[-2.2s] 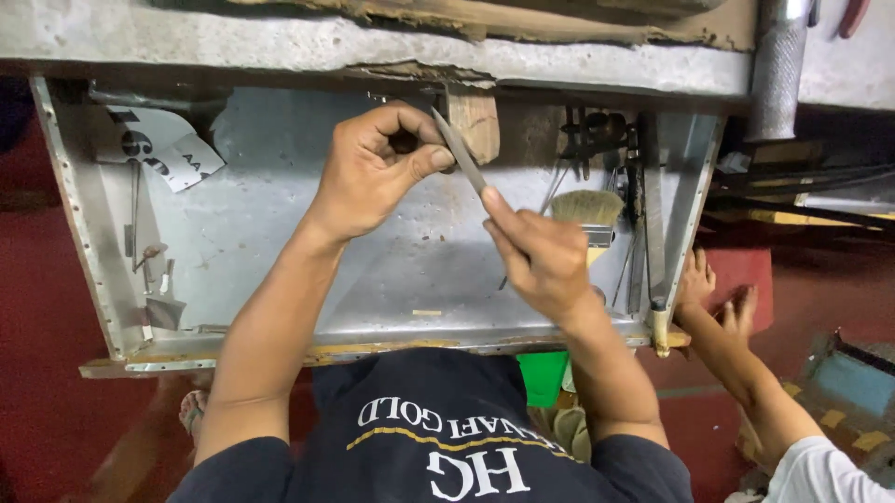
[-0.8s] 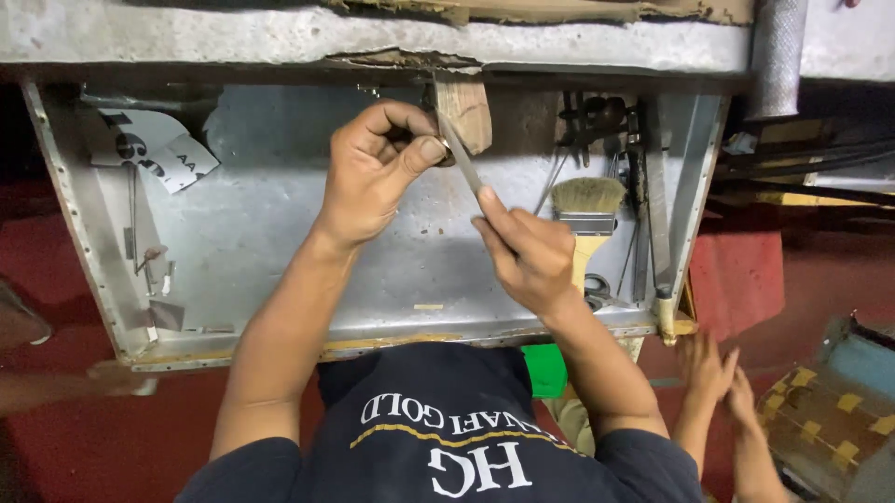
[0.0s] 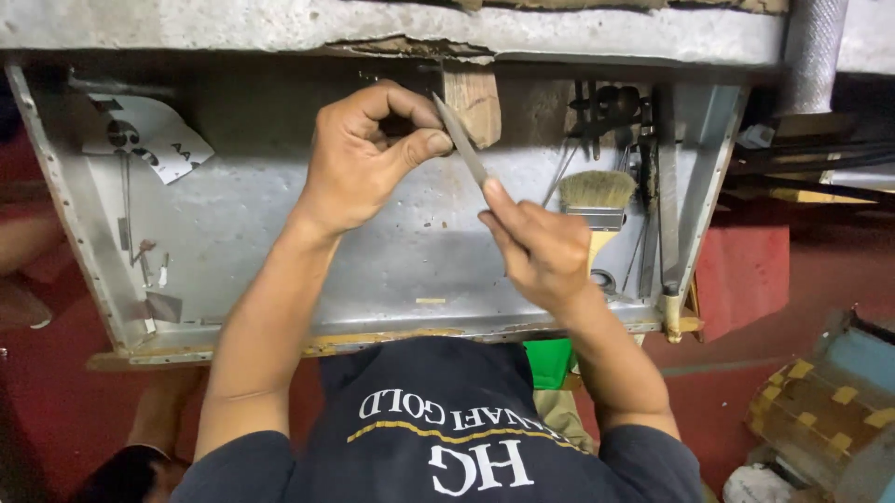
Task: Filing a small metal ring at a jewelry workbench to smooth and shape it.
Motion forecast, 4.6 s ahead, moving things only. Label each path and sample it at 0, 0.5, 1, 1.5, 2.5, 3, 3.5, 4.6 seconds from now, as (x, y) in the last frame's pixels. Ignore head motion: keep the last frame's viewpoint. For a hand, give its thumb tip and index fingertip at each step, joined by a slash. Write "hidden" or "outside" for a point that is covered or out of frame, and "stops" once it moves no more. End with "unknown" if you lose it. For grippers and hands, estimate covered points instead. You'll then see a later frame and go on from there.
pointed steel hand file: (467, 151) (475, 158) (462, 134) (479, 170) (463, 130) (468, 139) (469, 139) (464, 127)
right hand: (486, 213)/(493, 188) (493, 221)/(493, 196) (481, 199)/(487, 172) (487, 226)/(496, 203) (483, 197)/(483, 170) (483, 202)/(484, 180) (488, 204)/(491, 177) (482, 195)/(482, 168)

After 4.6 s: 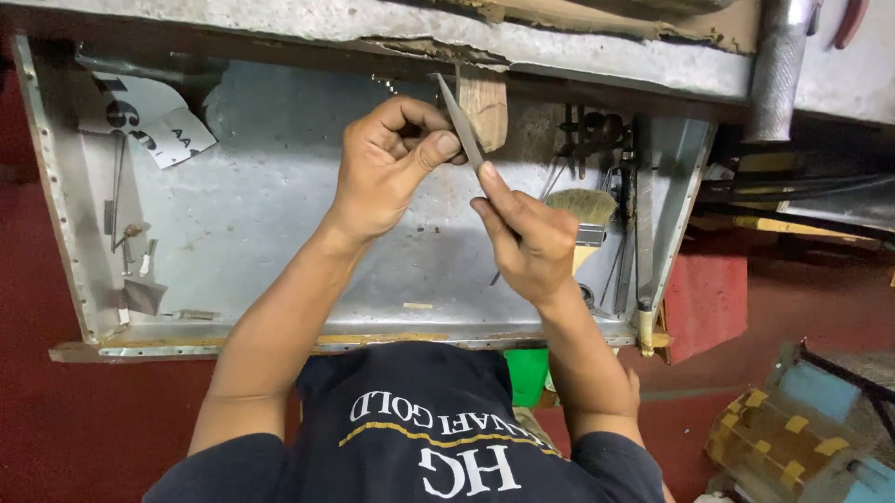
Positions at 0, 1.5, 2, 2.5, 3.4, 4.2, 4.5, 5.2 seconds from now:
pointed steel hand file: (467, 137) (478, 177) (476, 178) (479, 178) (468, 153) (480, 171) (470, 136) (471, 143)
right hand: (480, 201)/(483, 175) (480, 230)/(487, 210) (477, 229)/(485, 207) (482, 235)/(489, 213) (480, 211)/(485, 188) (489, 233)/(493, 211) (475, 204)/(483, 179) (486, 213)/(488, 185)

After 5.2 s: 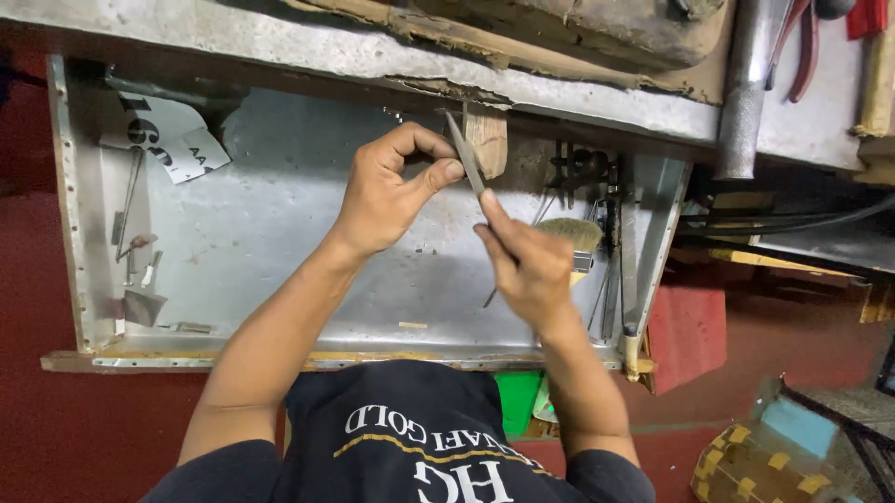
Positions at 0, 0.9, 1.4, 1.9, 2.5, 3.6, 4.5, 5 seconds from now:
small metal ring: (463, 172) (460, 165) (462, 168) (459, 167) (465, 165) (429, 230) (417, 245) (419, 250)
pointed steel hand file: (470, 168) (470, 172) (467, 157) (466, 154) (474, 201) (493, 317) stops
wooden-handled paintbrush: (578, 260) (578, 260) (578, 260) (578, 260) (578, 260) (563, 264) (512, 235) (474, 281)
left hand: (461, 164)/(454, 158) (452, 158)/(452, 152) (460, 158)/(451, 154) (457, 155)/(449, 151) (464, 160)/(454, 151) (422, 234)/(422, 223) (418, 253)/(407, 242) (404, 238)/(403, 233)
right hand: (482, 231)/(486, 205) (467, 225)/(478, 206) (480, 218)/(484, 193) (480, 215)/(484, 187) (471, 253)/(481, 232) (539, 322)/(565, 306) (499, 197)/(503, 186) (449, 272)/(452, 270)

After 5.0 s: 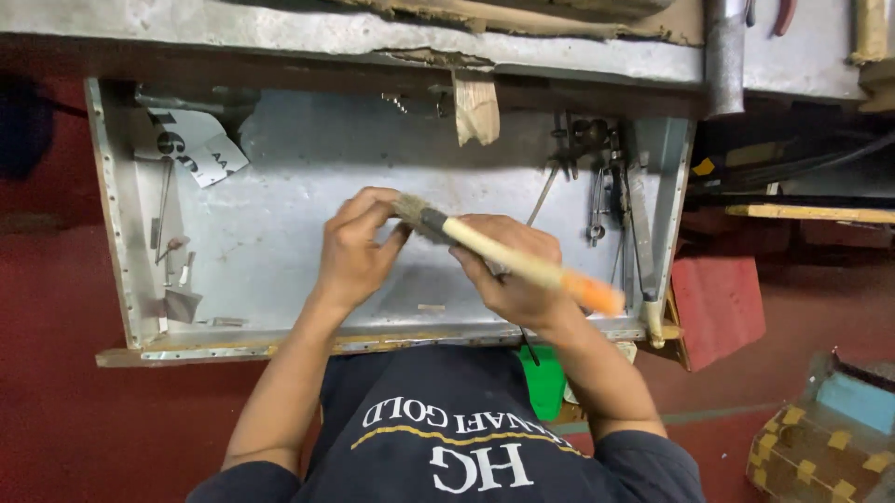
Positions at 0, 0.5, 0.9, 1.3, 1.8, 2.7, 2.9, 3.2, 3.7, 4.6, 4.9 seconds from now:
small metal ring: (423, 224) (425, 229) (427, 233) (415, 217) (423, 219) (474, 265) (470, 268) (470, 267) (469, 268) (467, 249) (457, 166)
pointed steel hand file: (524, 338) (524, 338) (524, 338) (524, 338) (492, 257) (590, 181) (583, 187) (570, 169) (547, 170) (540, 142) (556, 59)
wooden-handled paintbrush: (475, 242) (498, 227) (574, 238) (579, 230) stops
left hand: (411, 218)/(409, 213) (437, 242)/(440, 237) (420, 240)/(434, 231) (405, 228)/(416, 223) (417, 233)/(420, 227) (466, 271)/(469, 251) (460, 266)/(462, 245) (461, 275)/(465, 253) (461, 274)/(464, 252) (470, 256)/(466, 244) (453, 168)/(453, 164)
right hand: (453, 241)/(455, 237) (488, 243)/(499, 250) (592, 246)/(580, 229) (549, 279)/(545, 276) (517, 295)/(522, 281) (473, 274)/(486, 258) (478, 273)/(486, 263) (480, 268)/(487, 249) (481, 267)/(479, 256) (477, 249)/(474, 248) (508, 229)/(497, 206)

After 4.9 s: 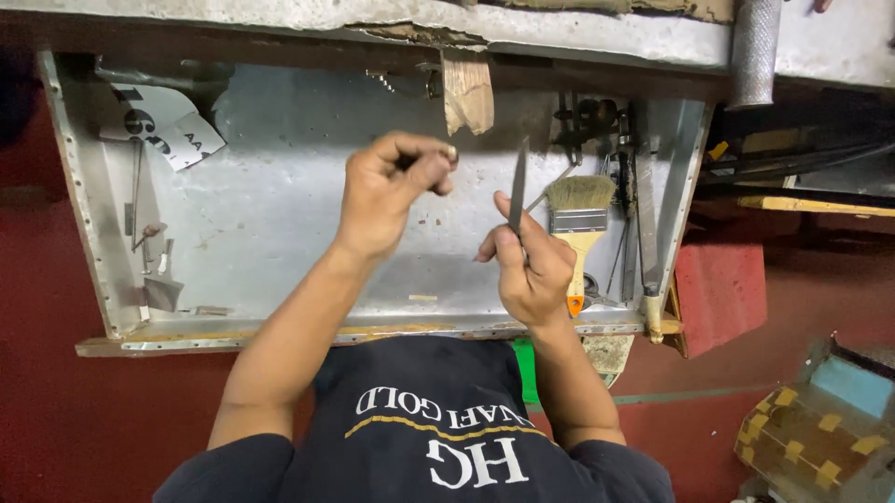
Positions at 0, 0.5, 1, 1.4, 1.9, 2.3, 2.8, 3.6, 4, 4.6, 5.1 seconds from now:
small metal ring: (450, 155) (450, 134) (452, 127) (452, 128) (446, 135) (448, 134) (446, 133) (451, 135) stops
pointed steel hand file: (517, 200) (475, 169) (480, 163) (477, 155) (457, 117) (455, 116) (448, 111) (452, 112) (459, 113) (476, 158) (465, 132)
left hand: (445, 158)/(447, 152) (447, 137)/(442, 126) (447, 118)/(443, 115) (447, 118)/(444, 117) (447, 116)/(443, 118) (448, 118)/(442, 119) (444, 119)/(436, 124) (443, 118)/(444, 119) stops
right hand: (504, 228)/(492, 202) (491, 232)/(492, 206) (493, 227)/(494, 199) (491, 221)/(490, 194) (485, 194)/(479, 162) (488, 192)/(480, 161) (486, 187)/(478, 148) (488, 184)/(482, 157) (489, 188)/(488, 165) (488, 219)/(491, 197) (485, 199)/(487, 177)

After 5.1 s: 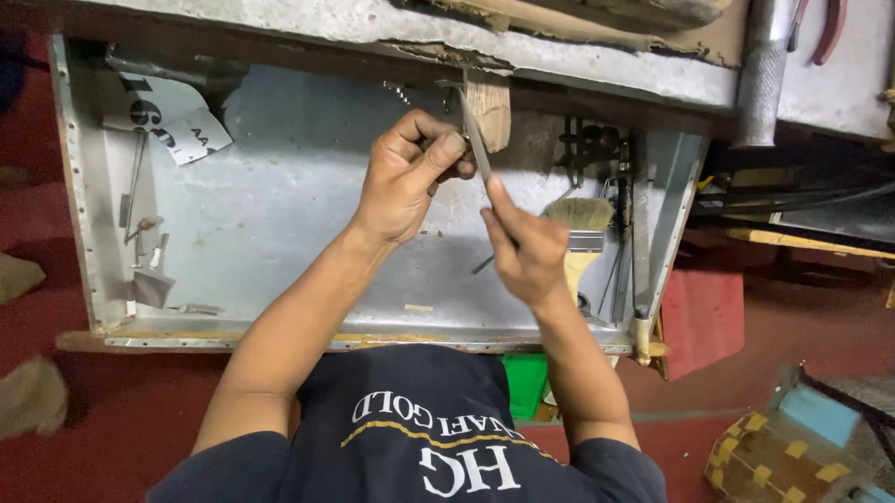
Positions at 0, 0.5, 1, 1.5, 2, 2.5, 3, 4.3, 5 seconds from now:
pointed steel hand file: (478, 148) (475, 142) (462, 127) (483, 175) (479, 172) (470, 138) (477, 148) (484, 175) (473, 144)
right hand: (489, 214)/(494, 193) (492, 209)/(495, 185) (505, 189)/(496, 159) (489, 238)/(496, 215) (484, 225)/(491, 204) (496, 204)/(491, 175) (499, 213)/(498, 189) (491, 231)/(496, 210) (489, 214)/(491, 192)

